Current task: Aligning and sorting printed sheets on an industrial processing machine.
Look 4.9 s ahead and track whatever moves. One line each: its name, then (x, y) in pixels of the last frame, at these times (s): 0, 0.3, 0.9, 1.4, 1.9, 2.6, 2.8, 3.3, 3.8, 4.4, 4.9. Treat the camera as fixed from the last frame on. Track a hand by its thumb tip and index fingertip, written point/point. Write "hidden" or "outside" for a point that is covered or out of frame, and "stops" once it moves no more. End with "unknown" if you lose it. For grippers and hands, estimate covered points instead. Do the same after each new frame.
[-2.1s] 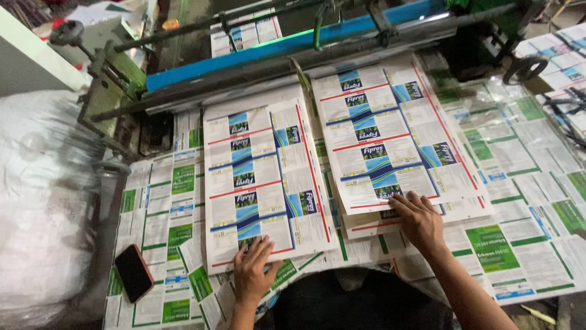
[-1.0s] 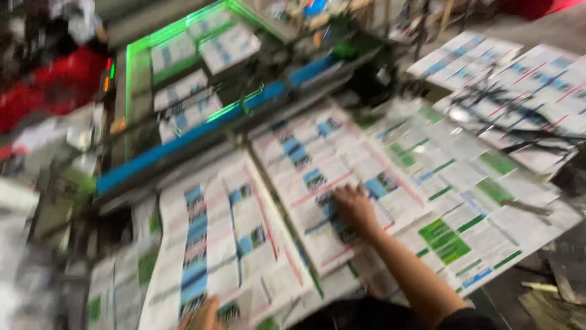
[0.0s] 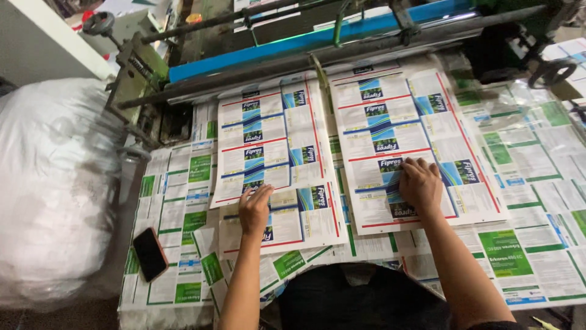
printed Fipros sheet: (269, 142) (278, 131) (268, 22) stops
printed Fipros sheet: (407, 147) (407, 147) (407, 147) (417, 148) (419, 140) (409, 120) (406, 113) (410, 99) (348, 0) stops
printed Fipros sheet: (288, 220) (288, 220) (288, 220) (288, 220) (280, 170) (283, 173) (286, 173) (287, 181) (259, 164) (270, 154) (269, 135)
left hand: (263, 194)/(270, 187) (270, 184)/(272, 178) (289, 254)/(287, 237) (289, 248)/(287, 233) (281, 240)/(282, 241) (286, 242)/(283, 242) (286, 242)/(284, 241) (282, 243)/(281, 242) (263, 214)/(267, 213) (273, 218)/(279, 214) (270, 182)/(276, 178)
right hand: (403, 168)/(403, 164) (404, 167)/(403, 163) (402, 236)/(398, 209) (409, 231)/(400, 208) (427, 213)/(411, 205) (405, 191)/(394, 178) (399, 182)/(390, 167) (394, 173)/(391, 158) (396, 172)/(389, 163) (398, 171)/(392, 163) (399, 171)/(394, 163)

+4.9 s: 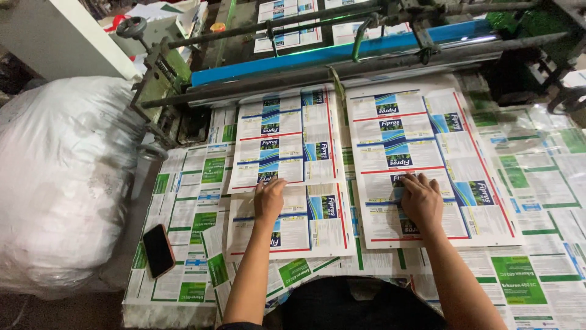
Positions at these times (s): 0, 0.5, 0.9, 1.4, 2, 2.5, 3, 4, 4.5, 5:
printed Fipros sheet: (284, 139) (300, 31) stops
printed Fipros sheet: (423, 165) (423, 165) (423, 165) (427, 162) (447, 161) (427, 152) (414, 132) (362, 17) stops
printed Fipros sheet: (293, 220) (293, 220) (293, 220) (293, 220) (293, 220) (293, 220) (293, 220) (287, 163) (287, 155) (284, 135)
left hand: (280, 186)/(285, 182) (291, 193)/(290, 186) (289, 192)/(289, 186) (289, 192)/(289, 187) (302, 218)/(302, 213) (300, 255)/(296, 243) (299, 255)/(296, 244) (275, 226)/(279, 222) (275, 219)/(283, 215) (279, 186)/(286, 178)
right hand: (408, 185)/(403, 177) (404, 194)/(403, 180) (405, 253)/(405, 216) (412, 232)/(405, 224) (430, 245)/(414, 229) (423, 228)/(407, 213) (410, 197)/(396, 183) (407, 183)/(403, 174) stops

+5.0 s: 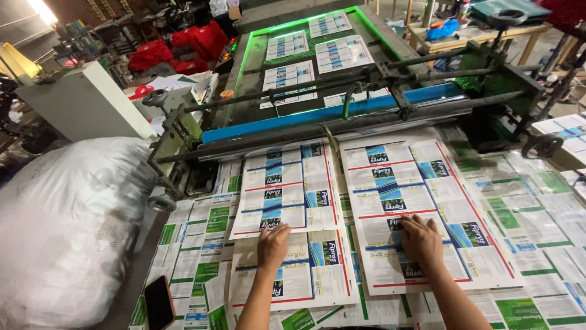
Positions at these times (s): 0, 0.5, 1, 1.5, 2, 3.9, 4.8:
printed Fipros sheet: (288, 188) (275, 164) stops
printed Fipros sheet: (417, 213) (417, 213) (417, 213) (412, 195) (414, 205) (351, 89) (351, 89)
printed Fipros sheet: (298, 270) (298, 270) (298, 270) (298, 270) (298, 270) (320, 224) (287, 196)
left hand: (283, 235)/(289, 227) (300, 292)/(297, 277) (298, 305)/(295, 285) (292, 299)/(288, 298) (298, 306)/(290, 301) (269, 286)/(272, 283) (282, 280)/(290, 273)
right hand: (405, 228)/(402, 219) (409, 264)/(404, 244) (418, 293)/(412, 274) (439, 267)/(422, 260) (428, 288)/(410, 274) (405, 242)/(396, 223) (404, 232)/(398, 224)

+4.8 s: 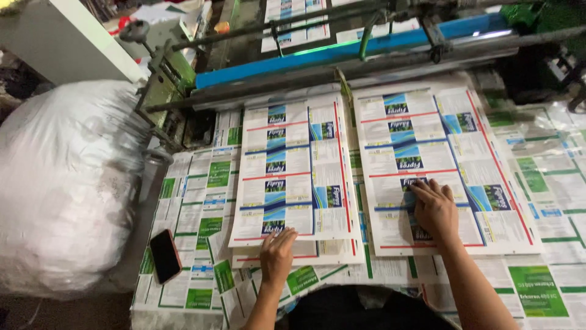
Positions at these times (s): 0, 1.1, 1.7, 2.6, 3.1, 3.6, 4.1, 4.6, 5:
printed Fipros sheet: (291, 170) (290, 156) (287, 48) stops
printed Fipros sheet: (432, 170) (432, 170) (432, 170) (417, 161) (406, 166) (410, 142) (417, 130) (403, 111) (403, 111)
printed Fipros sheet: (311, 252) (311, 252) (311, 252) (311, 252) (311, 252) (311, 252) (311, 252) (284, 190) (290, 186)
left hand: (287, 238)/(295, 233) (287, 205)/(295, 200) (307, 231)/(309, 226) (310, 255)/(309, 240) (312, 260)/(310, 254) (309, 259)/(308, 255) (309, 260)/(308, 257) (291, 237)/(295, 235) (295, 250)/(301, 246)
right hand: (419, 195)/(412, 186) (421, 194)/(414, 185) (413, 210)/(413, 191) (451, 229)/(443, 226) (435, 238)/(419, 229) (426, 211)/(411, 199) (423, 200)/(413, 177) (427, 197)/(422, 181) (426, 195)/(424, 182)

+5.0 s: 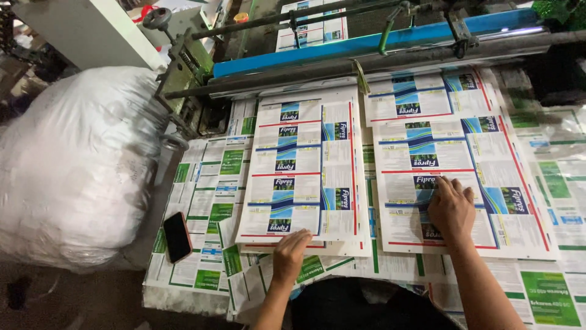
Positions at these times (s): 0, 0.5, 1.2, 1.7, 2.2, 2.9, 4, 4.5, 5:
printed Fipros sheet: (302, 170) (302, 147) (318, 27) stops
printed Fipros sheet: (453, 183) (453, 183) (453, 183) (453, 183) (453, 183) (402, 172) (462, 138) (507, 126) outside
printed Fipros sheet: (325, 249) (325, 249) (325, 249) (325, 249) (325, 249) (325, 249) (325, 249) (325, 249) (337, 174)
left hand: (303, 238)/(309, 234) (303, 205)/(309, 202) (319, 217)/(319, 208) (328, 251)/(316, 219) (326, 253)/(313, 222) (320, 241)/(312, 243) (321, 246)/(318, 242) unknown
right hand: (440, 190)/(439, 177) (441, 191)/(441, 178) (429, 188)/(437, 183) (431, 220)/(430, 207) (431, 254)/(431, 229) (442, 242)/(438, 238) (437, 214)/(430, 197) (436, 198)/(430, 173) (435, 192)/(434, 176)

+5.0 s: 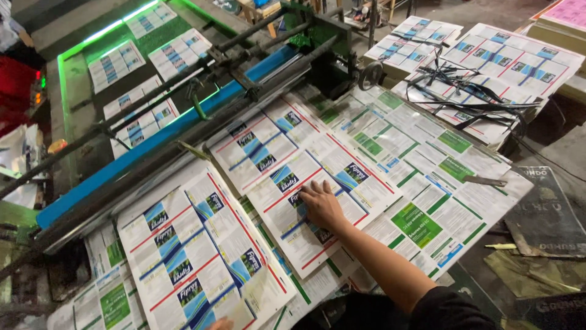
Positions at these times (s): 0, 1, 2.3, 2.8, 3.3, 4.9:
printed Fipros sheet: (197, 261) (152, 258) (136, 135) stops
printed Fipros sheet: (322, 200) (322, 200) (309, 186) (306, 180) (299, 179) (286, 169)
left hand: (222, 329)/(223, 323) (210, 314)/(215, 299) unknown
right hand: (307, 204)/(298, 193) (309, 205)/(304, 198) (332, 249)/(317, 225) (328, 233)/(329, 234) (334, 226)/(318, 221) (317, 212)/(302, 199)

